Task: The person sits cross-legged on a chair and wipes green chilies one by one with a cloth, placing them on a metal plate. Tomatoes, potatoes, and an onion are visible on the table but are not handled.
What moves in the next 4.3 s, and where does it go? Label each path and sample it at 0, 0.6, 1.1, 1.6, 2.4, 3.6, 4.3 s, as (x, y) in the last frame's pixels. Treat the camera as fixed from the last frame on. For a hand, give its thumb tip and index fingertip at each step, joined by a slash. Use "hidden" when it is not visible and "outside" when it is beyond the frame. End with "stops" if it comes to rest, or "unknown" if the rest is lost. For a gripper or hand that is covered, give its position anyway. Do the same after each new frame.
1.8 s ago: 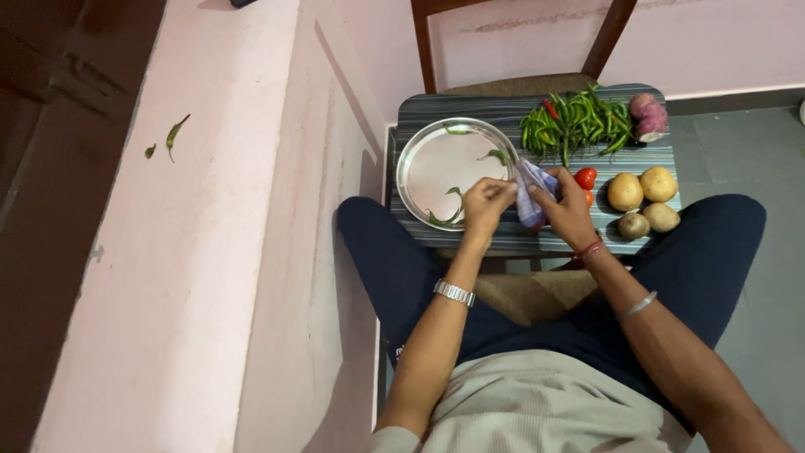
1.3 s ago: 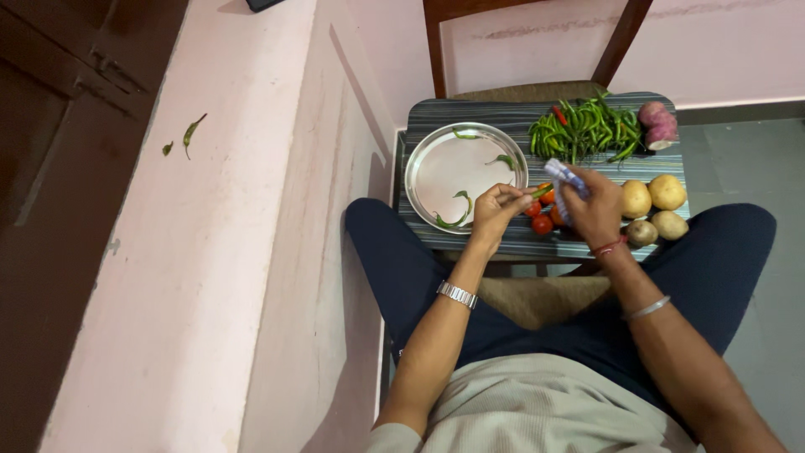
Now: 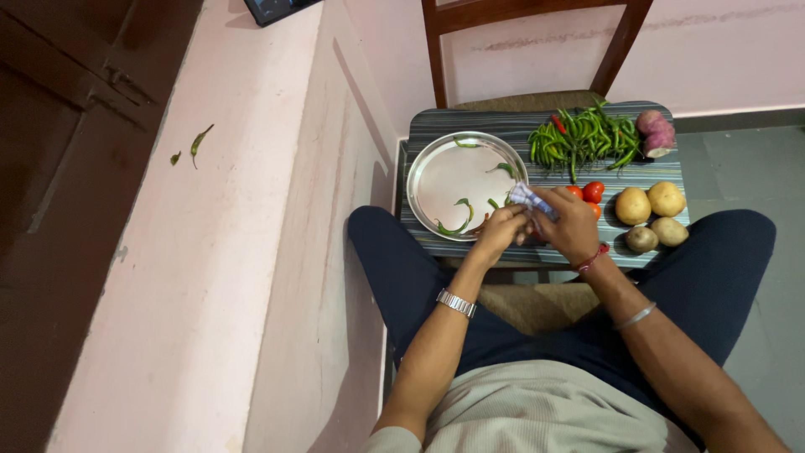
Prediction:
blue and white checked cloth: (531, 201) (527, 203) (544, 196) (553, 189) (533, 200) (524, 225) (518, 219)
green chili: hidden hidden hidden (539, 208) hidden (526, 191) (632, 104)
left hand: (528, 212)/(538, 216) (527, 211)/(537, 211) (534, 212)/(544, 203) (536, 214)/(548, 203) (524, 209)/(538, 207) (526, 200)/(532, 200) (523, 197)/(528, 195)
right hand: (536, 209)/(534, 186) (535, 212)/(532, 188) (546, 203)/(544, 182) (552, 194)/(552, 173) (539, 204)/(537, 183) (536, 201)/(538, 189) (629, 118)/(638, 119)

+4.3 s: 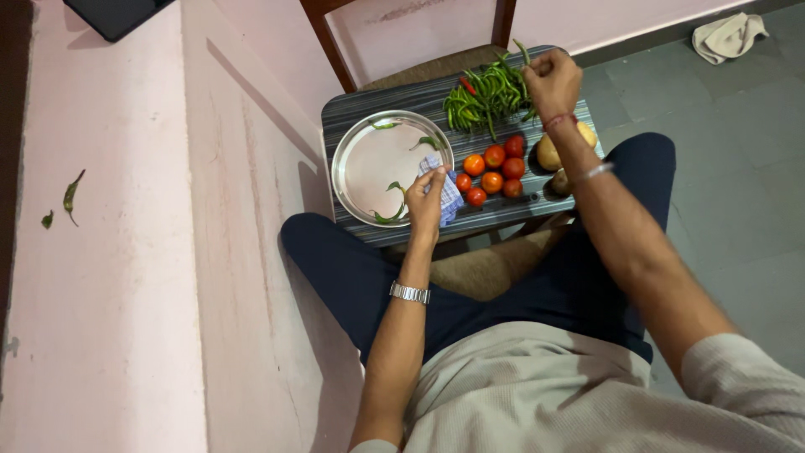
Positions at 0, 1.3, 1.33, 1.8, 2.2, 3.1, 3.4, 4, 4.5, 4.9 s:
blue and white checked cloth: (444, 193) (435, 171) (434, 175) (462, 157) (456, 165) (441, 189) (439, 183) (452, 164) (442, 181) (435, 180)
curved green chili: (385, 219) (385, 219) (385, 219) hidden hidden hidden hidden (440, 184) stops
left hand: (443, 170)/(448, 166) (427, 177)/(432, 159) (426, 177)/(433, 161) (379, 213)/(378, 204) (386, 209)/(385, 207) (442, 197)/(440, 168) (438, 190)/(434, 164) (443, 188)/(444, 166) (442, 187)/(446, 177) (437, 180)/(440, 164)
right hand: (524, 69)/(532, 69) (437, 182)/(440, 151) (434, 187)/(438, 154) (470, 164)/(465, 152) (465, 167)/(459, 158) (444, 185)/(432, 171) (447, 184)/(434, 172) (461, 167)/(447, 156) (452, 179)/(437, 168) (448, 184)/(433, 172)

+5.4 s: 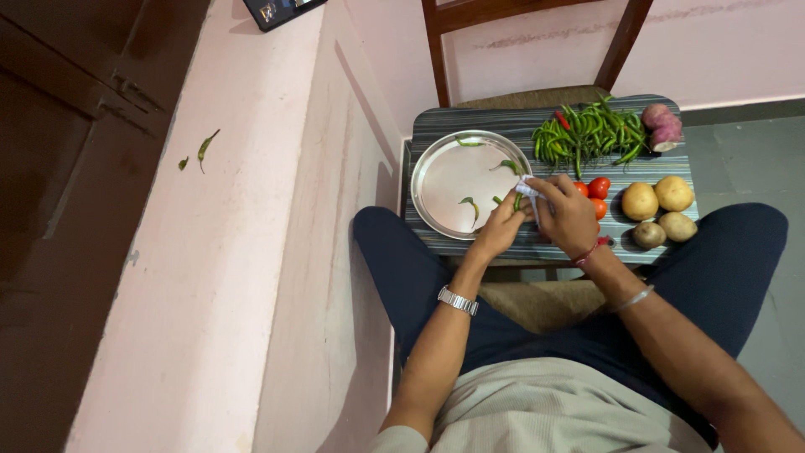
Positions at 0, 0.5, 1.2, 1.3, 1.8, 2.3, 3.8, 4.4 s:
blue and white checked cloth: (530, 195) (526, 224) (520, 221) (519, 221) (520, 233) (528, 217) (521, 211) (524, 209)
curved green chili: (517, 201) (516, 194) (519, 194) (518, 193) (509, 191) (520, 191) (515, 183) (512, 182)
left hand: (523, 212)/(529, 183) (513, 214)/(527, 181) (507, 196)/(523, 194) (506, 196)/(520, 194) (503, 194)/(518, 195) (510, 199)/(523, 187) (512, 202)/(516, 194) (512, 202)/(518, 201)
right hand: (536, 198)/(527, 183) (520, 217)/(511, 202) (520, 217)/(510, 204) (520, 216)/(510, 204) (519, 231)/(503, 217) (528, 210)/(521, 196) stops

